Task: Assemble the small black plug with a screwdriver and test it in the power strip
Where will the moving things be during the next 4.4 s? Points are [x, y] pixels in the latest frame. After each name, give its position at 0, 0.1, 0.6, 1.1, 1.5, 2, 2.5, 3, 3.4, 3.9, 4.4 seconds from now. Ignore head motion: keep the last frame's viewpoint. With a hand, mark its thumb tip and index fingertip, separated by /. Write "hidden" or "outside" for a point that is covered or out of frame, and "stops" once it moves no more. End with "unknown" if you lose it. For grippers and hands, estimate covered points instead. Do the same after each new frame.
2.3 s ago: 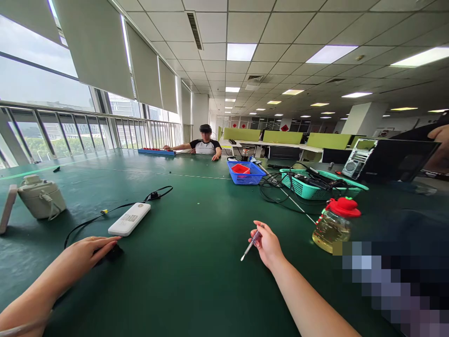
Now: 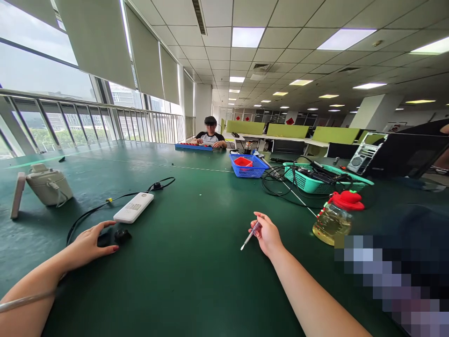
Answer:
black plug housing: [123, 237] [123, 237] [123, 237] [122, 234] [126, 236] [130, 234] [215, 233] [227, 236] stops
black plug insert with metal contacts: [105, 240] [103, 240] [100, 230] hidden hidden hidden hidden hidden hidden hidden hidden
left hand: [118, 242]/[115, 223] [115, 244]/[115, 227] [116, 230]/[114, 222] [135, 230]/[128, 225] [138, 233]/[132, 229] [134, 236]/[135, 228] [220, 240]/[217, 230] [234, 244]/[231, 233] [232, 245]/[235, 232] [233, 246]/[238, 231] [232, 242]/[234, 230]

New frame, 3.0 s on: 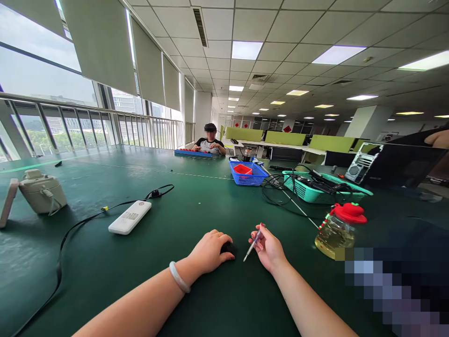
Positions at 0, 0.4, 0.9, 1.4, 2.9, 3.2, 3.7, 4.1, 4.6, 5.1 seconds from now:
slim screwdriver: [253, 244] [252, 244] [252, 244] [253, 241] [240, 262] [227, 282] [227, 278] [226, 278] [224, 282] [225, 282]
left hand: [235, 258]/[232, 246] [234, 260]/[236, 244] [235, 261]/[239, 244] [233, 256]/[235, 243] [227, 250]/[230, 240] [225, 250]/[230, 240] [227, 250]/[230, 239] stops
right hand: [259, 221]/[257, 227] [258, 223]/[256, 226] [258, 223]/[256, 225] [257, 224]/[254, 225] [225, 261]/[234, 266] [211, 274]/[221, 280] [215, 267]/[222, 280] [211, 274]/[222, 278] [211, 278]/[221, 281] [214, 276]/[221, 280]

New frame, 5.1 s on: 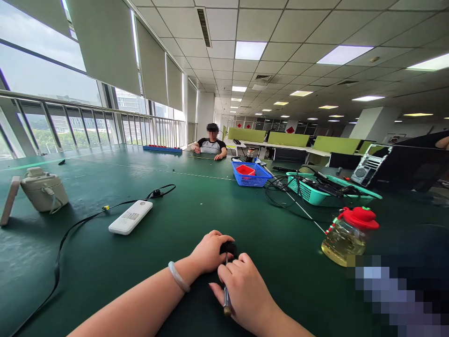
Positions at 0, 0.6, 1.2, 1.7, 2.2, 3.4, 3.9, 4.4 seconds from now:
slim screwdriver: [227, 287] [228, 285] [250, 231] [248, 250] [237, 280] [233, 270] stops
black plug housing: [229, 249] [228, 248] [227, 247] [227, 246] [227, 246] [223, 239] stops
left hand: [230, 255]/[234, 241] [228, 256]/[233, 238] [234, 239]/[240, 241] [232, 253]/[236, 237] [226, 252]/[232, 238] [220, 243]/[227, 230] [220, 244]/[227, 231] [224, 248]/[227, 237]
right hand: [216, 280]/[223, 285] [219, 276]/[225, 281] [246, 237]/[239, 239] [242, 250]/[238, 249] [225, 273]/[231, 281] [224, 270]/[225, 266] [226, 272]/[226, 273] [227, 266]/[227, 275]

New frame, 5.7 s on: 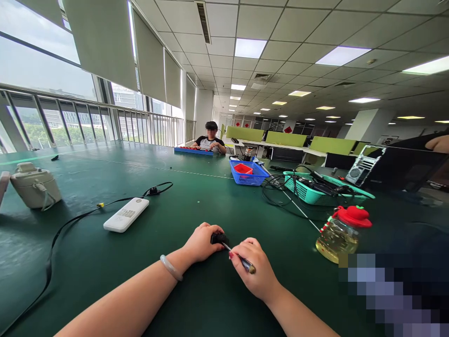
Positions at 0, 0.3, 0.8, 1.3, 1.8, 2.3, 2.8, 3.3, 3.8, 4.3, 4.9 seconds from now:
slim screwdriver: [240, 259] [241, 253] [253, 241] [245, 247] [248, 251] [241, 260] [240, 258] [247, 251] [258, 238] [248, 236] [246, 240]
left hand: [222, 247]/[223, 234] [222, 248]/[224, 231] [222, 250]/[226, 231] [222, 251]/[226, 236] [223, 252]/[226, 236] [224, 251]/[226, 235] [227, 255]/[228, 238] [226, 253]/[229, 241] [224, 241]/[231, 230] [213, 233]/[218, 234] [223, 236]/[225, 228]
right hand: [234, 251]/[232, 262] [237, 248]/[234, 258] [248, 231]/[246, 242] [237, 239]/[237, 252] [242, 237]/[243, 255] [232, 251]/[234, 260] [231, 249]/[237, 261] [238, 241]/[244, 254] [259, 229]/[254, 235] [241, 235]/[241, 234] [242, 234]/[241, 242]

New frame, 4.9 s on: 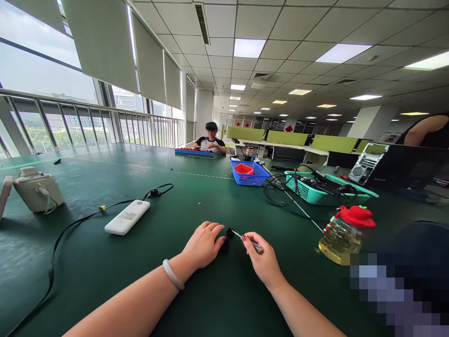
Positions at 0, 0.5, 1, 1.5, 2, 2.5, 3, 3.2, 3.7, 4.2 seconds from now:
slim screwdriver: [248, 242] [248, 245] [251, 246] [257, 245] [258, 245] [256, 244] stops
black plug housing: [224, 245] [223, 244] [224, 243] [225, 249] [206, 259] [123, 235] [110, 247] stops
black plug insert with metal contacts: [229, 233] [229, 236] [229, 237] [230, 244] hidden hidden hidden [109, 233] hidden hidden
left hand: [224, 237]/[227, 230] [227, 249]/[228, 242] [229, 251]/[231, 232] [231, 255]/[235, 241] [209, 263]/[211, 260] [128, 237]/[134, 227] [116, 236]/[118, 234] [116, 235]/[118, 229] [110, 244]/[117, 235] [111, 245]/[118, 238]
right hand: [244, 235]/[242, 243] [241, 238]/[240, 247] [248, 237]/[245, 248] [255, 233]/[251, 246] [256, 234]/[250, 247] [254, 233]/[249, 248] stops

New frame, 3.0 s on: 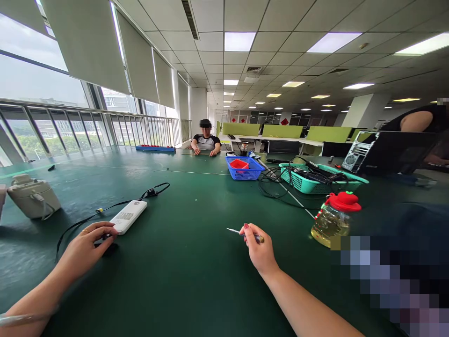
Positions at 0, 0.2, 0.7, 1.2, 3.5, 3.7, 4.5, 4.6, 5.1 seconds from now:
left hand: [113, 236]/[115, 235] [113, 235]/[115, 229] [107, 244]/[114, 236] [108, 245]/[115, 238] [108, 237]/[115, 228] [108, 235]/[115, 228] [113, 242]/[120, 236] [113, 242]/[120, 235] [114, 246]/[122, 237]

